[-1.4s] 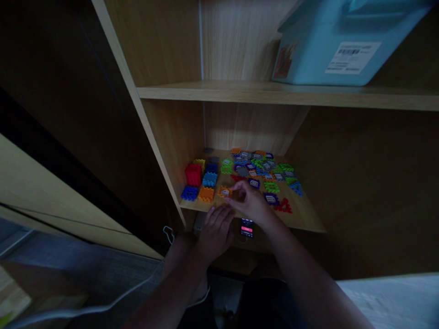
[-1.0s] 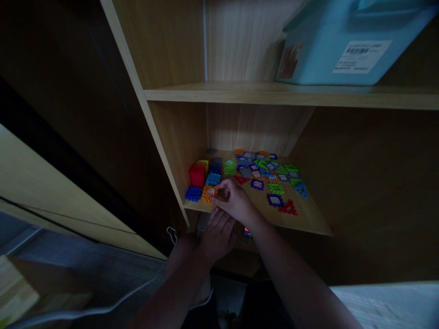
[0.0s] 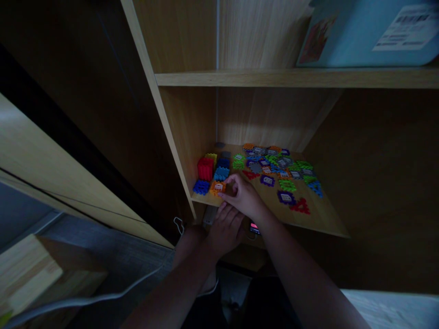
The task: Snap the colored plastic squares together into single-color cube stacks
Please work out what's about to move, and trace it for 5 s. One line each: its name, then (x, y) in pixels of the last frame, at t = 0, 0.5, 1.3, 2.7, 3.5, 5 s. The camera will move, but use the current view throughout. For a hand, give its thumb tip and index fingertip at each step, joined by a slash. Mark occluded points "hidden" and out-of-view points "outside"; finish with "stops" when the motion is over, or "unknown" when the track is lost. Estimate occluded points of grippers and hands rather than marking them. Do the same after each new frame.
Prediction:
left hand: (239, 224)/(246, 213) (239, 225)/(247, 213) (239, 222)/(247, 208) (239, 221)/(247, 209) (243, 221)/(248, 209) (268, 187)/(263, 179)
right hand: (221, 194)/(227, 184) (220, 195)/(226, 184) (248, 173)/(247, 177) (271, 176)/(267, 172) (268, 173)/(266, 171) (271, 170)/(274, 165)

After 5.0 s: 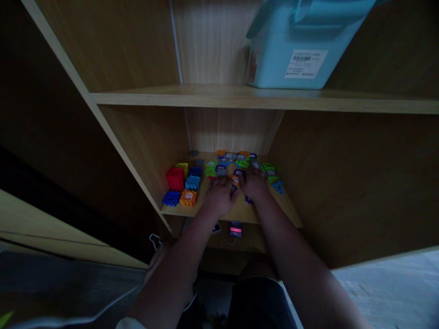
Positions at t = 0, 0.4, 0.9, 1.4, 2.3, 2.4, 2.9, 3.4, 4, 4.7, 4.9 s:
purple plastic square: (238, 173) (239, 173) (242, 175) (254, 170) (254, 169) (253, 169) (253, 169) (253, 166) hidden hidden hidden
left hand: (237, 191)/(233, 184) (239, 192)/(234, 186) (239, 193)/(233, 187) (239, 193)/(233, 187) (237, 193)/(239, 187) (237, 193)/(239, 189) (239, 193)/(241, 192) (238, 192)/(239, 191) (241, 193)/(231, 183) (234, 187)/(227, 186) (233, 190)/(228, 182)
right hand: (241, 175)/(244, 170) (243, 177)/(243, 171) (245, 174)/(244, 170) (256, 170)/(259, 165) (250, 175)/(257, 166) (251, 174)/(256, 167) (250, 175)/(248, 170) (246, 170)/(246, 167) (257, 171)/(261, 165) (239, 179)/(238, 181) (237, 178)/(238, 176)

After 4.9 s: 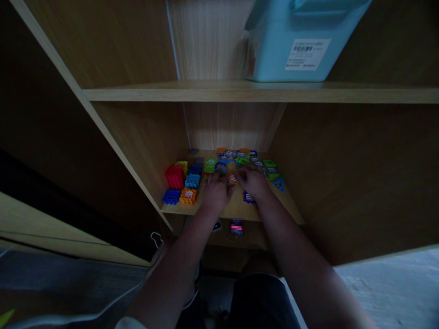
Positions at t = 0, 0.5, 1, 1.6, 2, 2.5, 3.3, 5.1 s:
orange plastic square: (233, 178) (233, 173) (227, 173) (229, 181) (226, 173) (223, 172) (223, 177) (188, 193)
left hand: (233, 187)/(229, 179) (232, 183)/(229, 174) (220, 175)/(222, 179) (223, 177)/(225, 178) (222, 176)/(222, 176) (217, 176)/(219, 176) (216, 175)/(218, 174) unknown
right hand: (237, 176)/(238, 174) (232, 178)/(235, 171) (225, 184)/(227, 167) (234, 180)/(231, 175) (226, 183)/(225, 176) (230, 181)/(231, 179) (225, 185)/(224, 173) (188, 200)/(194, 193)

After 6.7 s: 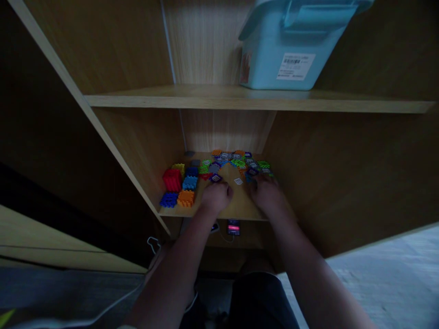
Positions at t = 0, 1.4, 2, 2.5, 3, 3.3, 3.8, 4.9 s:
orange plastic square: hidden hidden (232, 172) (232, 172) (228, 177) (225, 181) (223, 182) (221, 178)
orange plastic square: (243, 173) (242, 172) (240, 175) (238, 174) (238, 172) (232, 176) (232, 172) (231, 170)
right hand: (254, 182)/(253, 179) (241, 174)/(251, 171) (235, 177)/(241, 171) (234, 178)/(238, 172) (233, 175)/(236, 167) (228, 179)/(231, 173) (231, 177)/(236, 169) (228, 178)/(230, 164)

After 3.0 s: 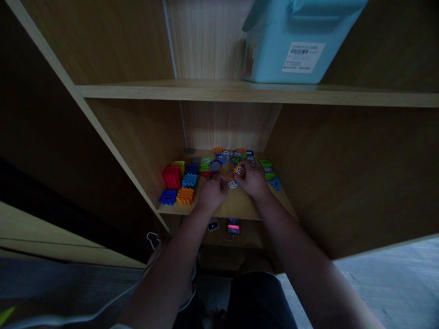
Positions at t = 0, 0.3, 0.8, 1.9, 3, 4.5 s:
orange plastic square: (239, 170) (233, 174) (233, 170) (232, 168) (234, 171) (231, 184)
right hand: (234, 173)/(238, 165) (229, 177)/(232, 171) (232, 175)/(237, 167) (229, 176)/(231, 162) (231, 174)/(230, 166) (229, 176)/(226, 178)

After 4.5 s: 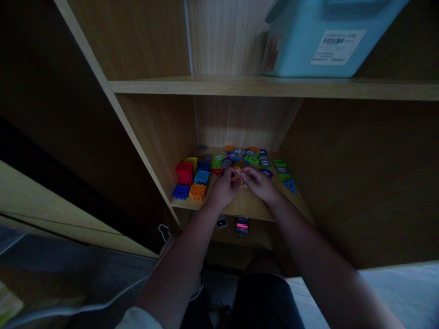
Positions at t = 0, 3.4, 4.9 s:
orange plastic square: (237, 172) (198, 189) (198, 189)
right hand: (242, 174)/(238, 176) (236, 192)/(234, 191) (248, 181)/(249, 180)

